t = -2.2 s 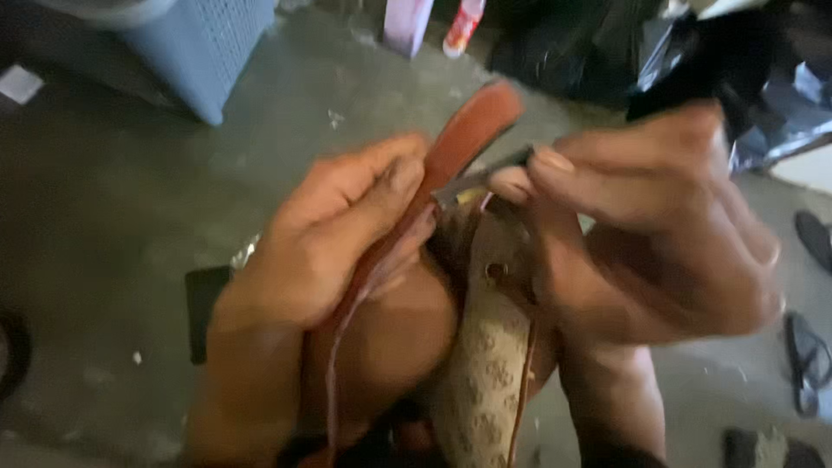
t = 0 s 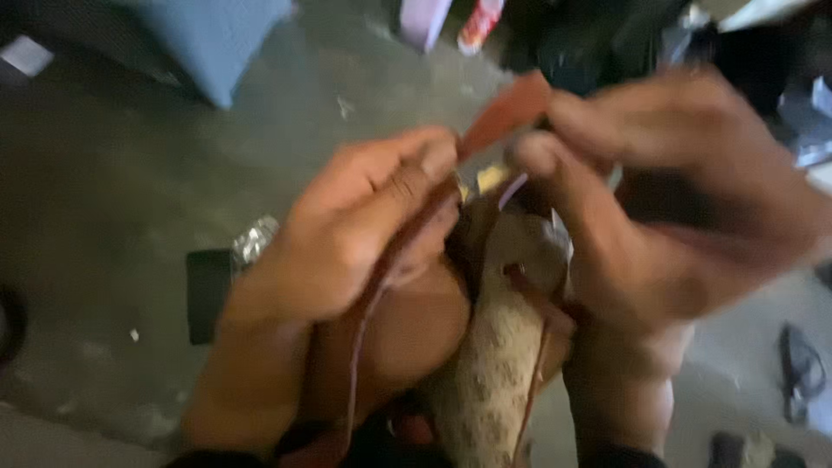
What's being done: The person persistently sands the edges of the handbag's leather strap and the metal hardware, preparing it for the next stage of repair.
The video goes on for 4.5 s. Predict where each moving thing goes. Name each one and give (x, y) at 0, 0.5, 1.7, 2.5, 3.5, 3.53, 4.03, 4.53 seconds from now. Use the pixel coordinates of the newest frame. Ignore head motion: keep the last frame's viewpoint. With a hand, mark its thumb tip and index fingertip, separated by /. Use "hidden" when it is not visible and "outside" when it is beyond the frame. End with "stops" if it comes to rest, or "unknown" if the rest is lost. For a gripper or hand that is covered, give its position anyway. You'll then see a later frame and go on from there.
brown leather handbag strap: (435, 202) (446, 217) (445, 205) (440, 194) (447, 203) (438, 214) (449, 221) (445, 205)
folded grey and yellow sandpaper: (494, 166) (409, 290) (434, 259) (462, 210) (500, 160) (486, 179) (447, 272) (471, 222)
left hand: (448, 166)/(438, 225) (449, 168)/(434, 232) (449, 173)/(426, 241) (448, 164)/(432, 223) (447, 158)/(437, 208) (450, 153)/(440, 201) (444, 158)/(427, 210) (442, 163)/(420, 215)
right hand: (511, 169)/(505, 208) (510, 225)/(505, 229) (492, 286)/(446, 274) (428, 297)/(421, 300) (535, 176)/(526, 201) (520, 197)/(514, 212) (529, 207)/(517, 207) (507, 240)/(493, 247)

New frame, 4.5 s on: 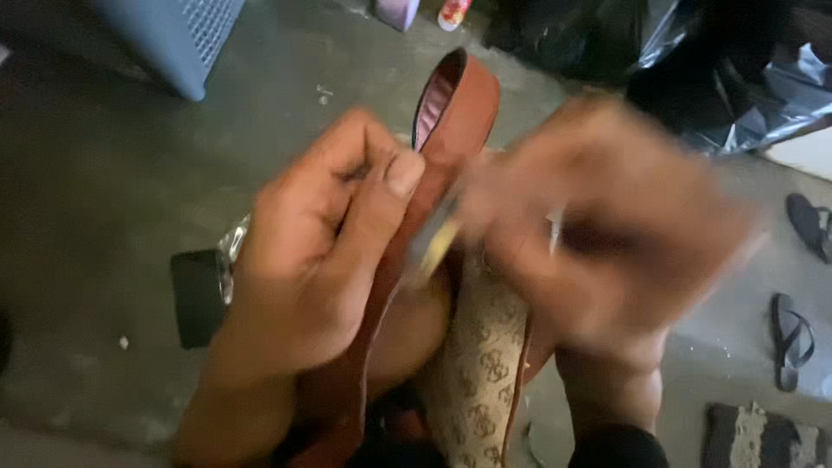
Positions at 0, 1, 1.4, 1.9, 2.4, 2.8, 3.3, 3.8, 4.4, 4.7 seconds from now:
brown leather handbag strap: (411, 224) (404, 222) (407, 237) (422, 257) (415, 233) (431, 251) (458, 193) (466, 192) (471, 172) (455, 203)
folded grey and yellow sandpaper: (435, 241) (454, 188) (449, 202) (411, 324) (603, 116) (485, 198) (557, 151) (553, 160) (453, 221) (418, 292)
left hand: (404, 182)/(387, 234) (396, 180)/(387, 239) (400, 189)/(401, 235) (404, 212)/(398, 262) (392, 197)/(388, 249) (416, 203)/(417, 249) (490, 89)/(463, 157) (504, 94)/(487, 160) (504, 97)/(480, 159) (489, 105)/(470, 161)
right hand: (471, 258)/(460, 264) (484, 187)/(482, 207) (445, 270)/(437, 267) (415, 313)/(420, 301) (647, 114)/(672, 91) (524, 161)/(550, 138) (608, 116)/(615, 77) (602, 131)/(621, 100) (438, 279)/(443, 273) (444, 283)/(418, 284)

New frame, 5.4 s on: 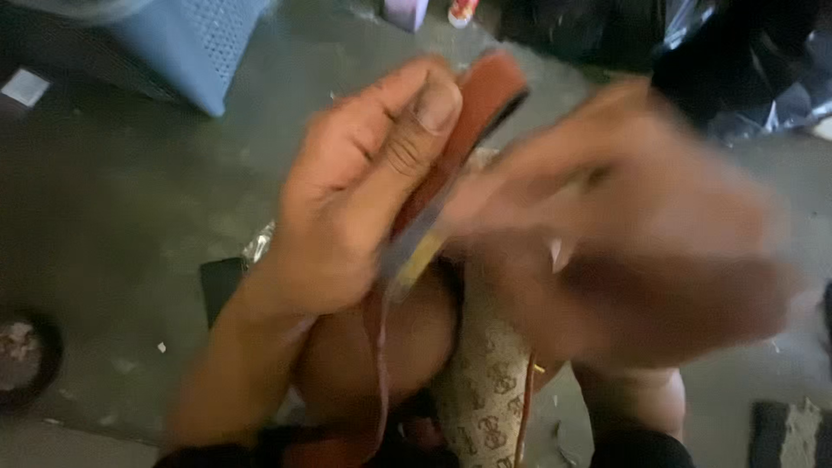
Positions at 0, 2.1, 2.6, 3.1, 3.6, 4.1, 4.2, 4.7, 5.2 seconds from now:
brown leather handbag strap: (422, 195) (419, 222) (422, 220) (431, 212) (423, 225) (414, 215) (402, 204) (346, 193) (362, 195)
folded grey and yellow sandpaper: (416, 254) (418, 283) (375, 379) (427, 269) (376, 369) (587, 131) (600, 100) (560, 127) (512, 184)
left hand: (443, 115)/(430, 175) (426, 137)/(414, 192) (432, 138)/(413, 197) (429, 150)/(413, 212) (427, 140)/(411, 196) (407, 147)/(406, 206) (400, 127)/(395, 192) (369, 104)/(379, 179) (381, 104)/(395, 170)
right hand: (387, 303)/(370, 326) (564, 259)/(557, 263) (548, 284)/(535, 279) (502, 297)/(529, 279) (653, 244)/(693, 253) (645, 103)/(671, 92) (653, 89)/(677, 66) (608, 98)/(625, 79) (567, 158)/(594, 127)

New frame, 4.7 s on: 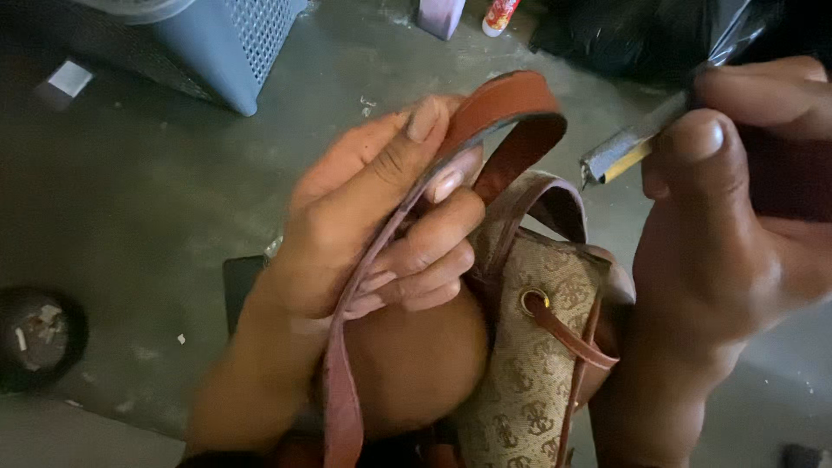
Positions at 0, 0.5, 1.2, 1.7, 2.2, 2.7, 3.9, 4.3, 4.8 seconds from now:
brown leather handbag strap: (400, 212) (416, 214) (442, 220) (462, 232) (508, 202) (502, 249) (488, 224) (475, 233) (475, 237)
folded grey and yellow sandpaper: (632, 143) (572, 204) (484, 233) (516, 204) (525, 225) (545, 199) (516, 233) (474, 278) (503, 246)
left hand: (436, 113)/(437, 198) (448, 114)/(454, 186) (475, 117)/(477, 186) (487, 127)/(468, 195) (506, 168)/(493, 197) (510, 182)/(536, 165) (490, 170)/(473, 213) (484, 174)/(474, 214) (474, 168)/(459, 218)
right hand: (700, 116)/(713, 93) (645, 181)/(675, 146) (515, 232)/(530, 220) (553, 161)/(593, 135) (590, 172)/(612, 156) (576, 150)/(588, 157) (508, 245)/(514, 240) (505, 269)/(511, 284) (498, 283)/(481, 311)

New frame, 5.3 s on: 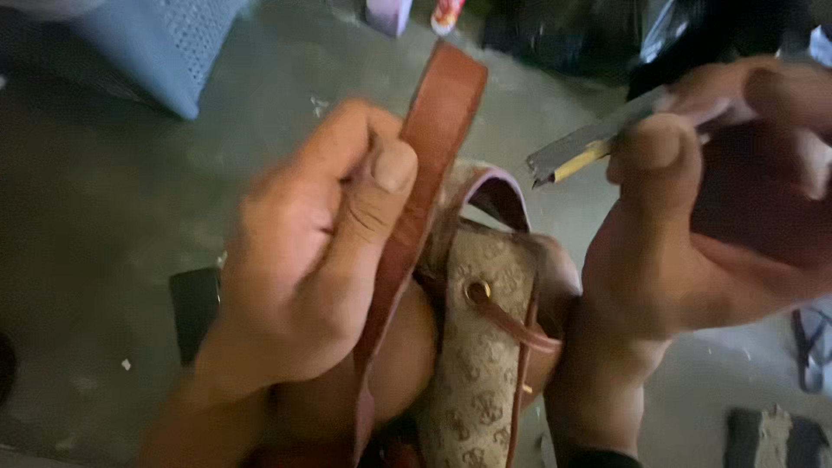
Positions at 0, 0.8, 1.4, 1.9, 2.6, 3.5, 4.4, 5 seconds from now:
brown leather handbag strap: (410, 227) (418, 226) (427, 231) (419, 246) (427, 236) (415, 251) (426, 246) (432, 237)
folded grey and yellow sandpaper: (591, 143) (521, 178) (451, 252) (474, 207) (412, 308) (465, 209) (605, 69) (605, 76)
left hand: (399, 144)/(390, 205) (406, 159)/(366, 240) (425, 165)/(387, 244) (430, 167)/(379, 244) (422, 166)/(382, 246) (417, 174)/(378, 250) (424, 185)/(388, 257) (422, 183)/(385, 257)
right hand: (691, 97)/(753, 77) (550, 134)/(595, 118) (491, 220)/(509, 214) (480, 249)/(494, 215) (478, 249)/(479, 239) (504, 240)/(494, 264) (662, 47)/(684, 42) (667, 59)/(679, 30)

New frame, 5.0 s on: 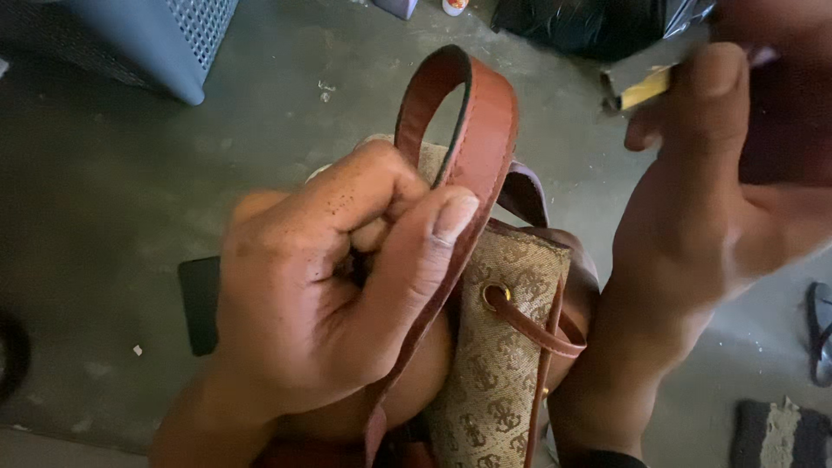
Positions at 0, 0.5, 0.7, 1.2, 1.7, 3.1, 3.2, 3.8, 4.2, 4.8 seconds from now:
brown leather handbag strap: (460, 254) (447, 235) (462, 237) (465, 165) (490, 244) (748, 258) (742, 232) (703, 295) (662, 286) (645, 284)
folded grey and yellow sandpaper: (647, 75) (691, 105) (655, 130) (609, 189) (583, 277) (661, 305) (657, 293) (749, 204) (642, 261) (672, 271)
left hand: (451, 197)/(408, 273) (419, 170)/(385, 256) (451, 187)/(418, 244) (466, 194)/(413, 265) (468, 155)/(413, 256) outside/(701, 198) outside/(689, 202) (794, 158)/(606, 267) (736, 144)/(582, 248) (727, 153)/(594, 251)
right hand: (723, 58)/(734, 25) (767, 108)/(776, 79) (720, 125)/(738, 97) (655, 162)/(665, 150) (599, 297)/(581, 256) (742, 319)/(654, 298) (730, 301)/(657, 295) (823, 206)/(733, 254) (715, 225)/(683, 251) (743, 258)/(683, 288)

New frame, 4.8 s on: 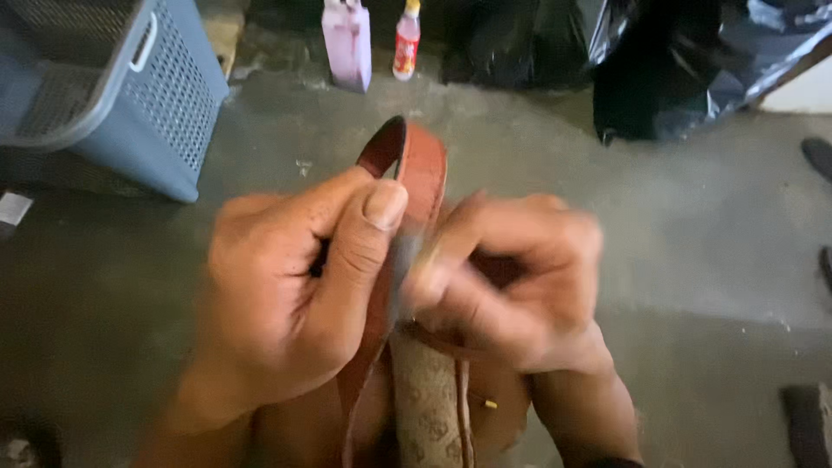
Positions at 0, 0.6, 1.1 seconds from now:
brown leather handbag strap: (385, 286) (401, 276) (370, 283)
folded grey and yellow sandpaper: (408, 273) (454, 190) (396, 291)
left hand: (393, 192)/(363, 269) (385, 206)/(334, 281) (370, 202)/(329, 277)
right hand: (423, 257)/(446, 282) (438, 238)/(450, 263) (414, 274)/(432, 282)

